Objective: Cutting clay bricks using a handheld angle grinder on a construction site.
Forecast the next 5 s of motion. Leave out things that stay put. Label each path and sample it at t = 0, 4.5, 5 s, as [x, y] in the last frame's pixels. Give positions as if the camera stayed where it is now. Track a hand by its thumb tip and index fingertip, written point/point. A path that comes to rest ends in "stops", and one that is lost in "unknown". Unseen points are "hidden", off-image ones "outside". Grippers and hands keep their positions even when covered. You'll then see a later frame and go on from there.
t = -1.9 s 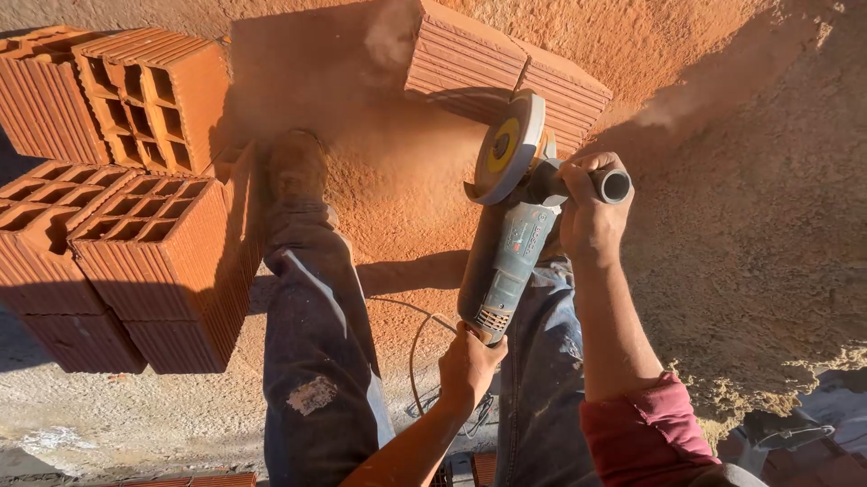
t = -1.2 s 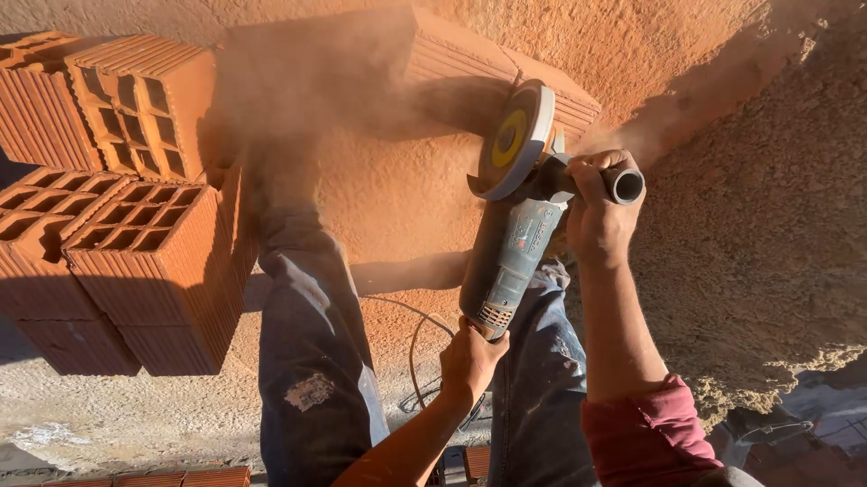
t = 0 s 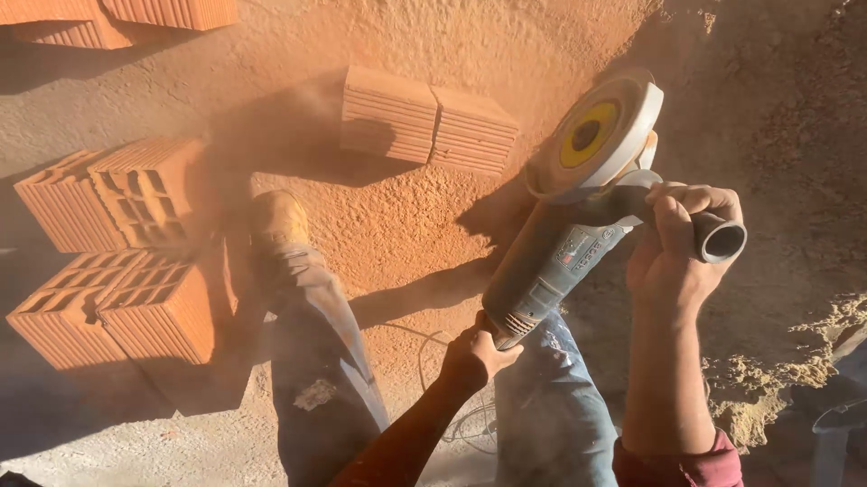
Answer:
left hand: [519, 351]/[489, 335] [186, 220]/[119, 202] outside

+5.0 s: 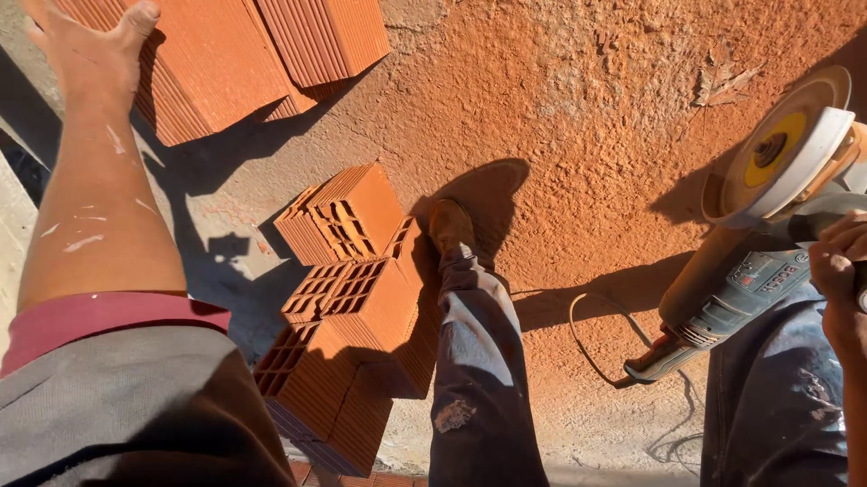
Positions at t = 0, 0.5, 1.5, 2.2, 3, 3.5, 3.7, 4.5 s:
angle grinder: hidden [712, 232] [791, 203] [763, 200] [688, 263] [608, 204] [621, 202] [617, 197]
ribbed hollow clay brick: [196, 65] [291, 60] [545, 46] outside [463, 111] stops

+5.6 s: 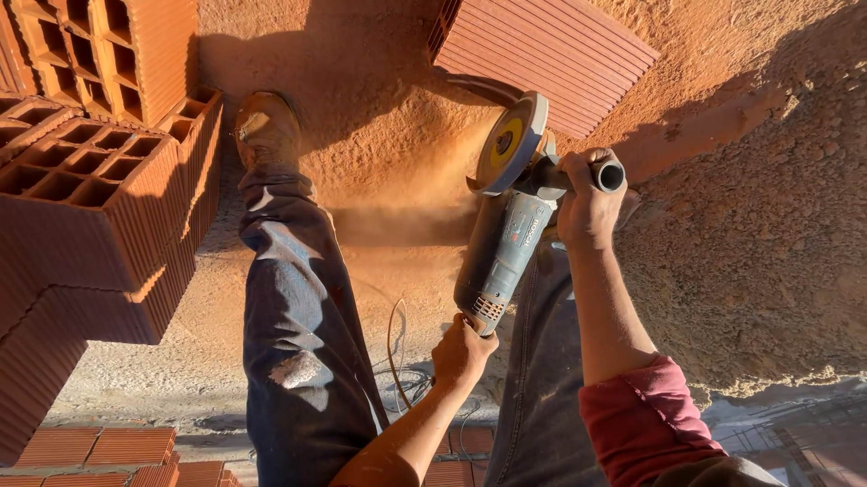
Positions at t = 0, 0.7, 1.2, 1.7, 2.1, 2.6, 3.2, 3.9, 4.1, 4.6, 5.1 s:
angle grinder: [516, 216] [513, 214] [511, 210] [514, 208] [529, 197] [539, 190] [542, 189] [551, 186] stops
left hand: [492, 334]/[469, 328] [493, 327]/[467, 320] [490, 326]/[466, 319] [493, 324]/[468, 319] [498, 321]/[476, 314] [505, 309]/[482, 302] [510, 310]/[485, 303] [508, 309]/[487, 296] [511, 312]/[492, 303] [514, 308]/[492, 296] [511, 306]/[489, 295]
right hand: [573, 164]/[583, 168] [567, 150]/[574, 153] [563, 146]/[569, 148] [568, 146]/[572, 149] [596, 147]/[607, 150] [611, 129]/[615, 136] [616, 122]/[624, 126] [620, 119]/[625, 126] [627, 118]/[632, 125] [635, 112]/[641, 121] [620, 129]/[619, 122]

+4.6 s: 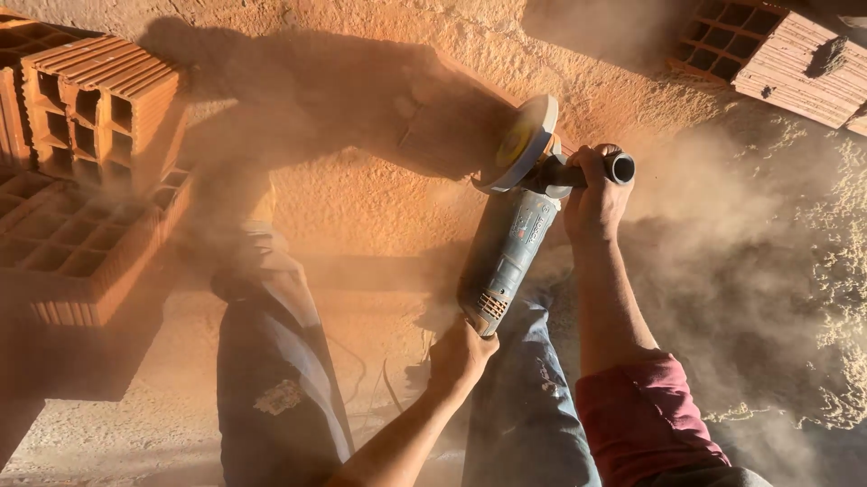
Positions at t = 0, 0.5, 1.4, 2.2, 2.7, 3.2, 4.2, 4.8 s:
angle grinder: [523, 216] [521, 214] [509, 306] [717, 310] [703, 305] [700, 294] [530, 314] [529, 311]
ribbed hollow clay brick: [474, 119] [474, 119] [474, 119] [459, 127] [452, 198] [485, 165] [519, 178] [519, 178]
left hand: [493, 333]/[471, 324] [490, 332]/[468, 323] [469, 414]/[457, 413] [525, 140]/[546, 112] [489, 192]/[514, 176] [505, 191]/[539, 156] [513, 429]/[474, 401] [469, 412]/[443, 392]
right hand: [584, 151]/[590, 158] [574, 165]/[572, 160] [558, 273]/[563, 280] [772, 321]/[779, 333] [756, 313]/[764, 328] [751, 305]/[765, 317] [600, 293]/[620, 297] [582, 277]/[593, 277]

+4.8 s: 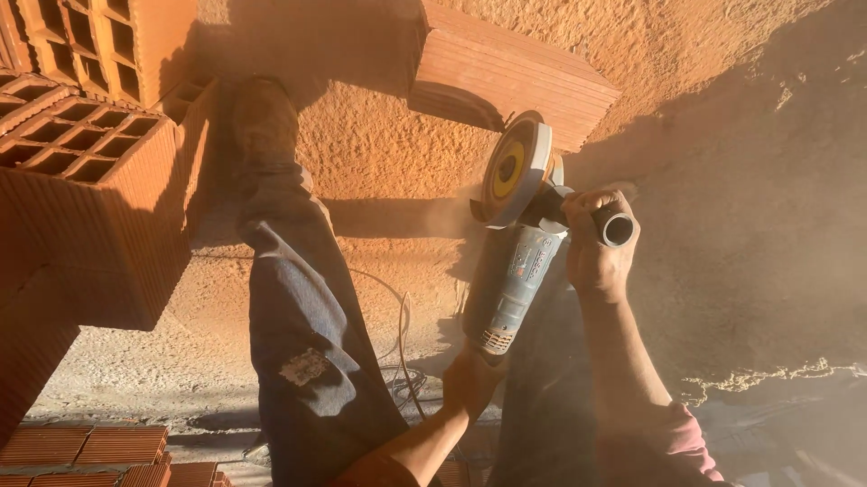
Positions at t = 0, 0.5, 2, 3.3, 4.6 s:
angle grinder: [522, 248] [518, 248] [530, 230] [552, 215] [721, 285]
left hand: [454, 344]/[433, 322] [481, 356]/[465, 337] [515, 360]/[491, 349] [522, 347]/[498, 336] [596, 355]/[568, 338]
right hand: [574, 212]/[587, 213] [570, 203]/[579, 204] [577, 183]/[591, 183] [605, 157]/[613, 160] outside

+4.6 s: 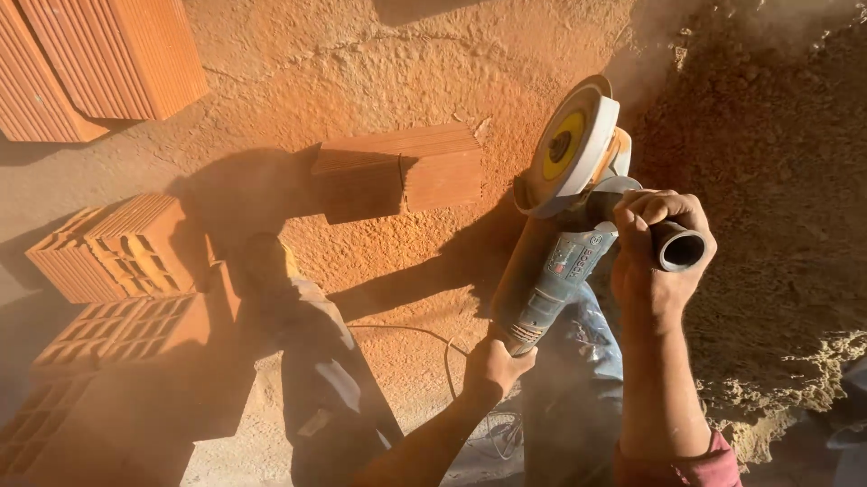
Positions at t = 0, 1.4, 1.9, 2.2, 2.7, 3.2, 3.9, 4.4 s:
angle grinder: [562, 243] [587, 204] [566, 199] [561, 197] [559, 195] [466, 207] [416, 251] [409, 252]
ribbed hollow clay brick: [400, 172] [397, 189] [395, 205] [383, 205] [419, 150] [379, 133] stops
left hand: [534, 349]/[514, 342] [401, 219]/[397, 185] [377, 196]/[343, 170] [331, 190]/[322, 193] [349, 112]/[361, 127] [344, 160]/[312, 157] [467, 352]/[460, 334] [451, 352]/[443, 345]
right hand: [622, 216]/[646, 221] [650, 184]/[667, 189] [633, 178]/[650, 187] [629, 185]/[648, 189] [621, 182]/[640, 191] [519, 189]/[535, 190] [394, 208]/[405, 204] [401, 208]/[408, 204]

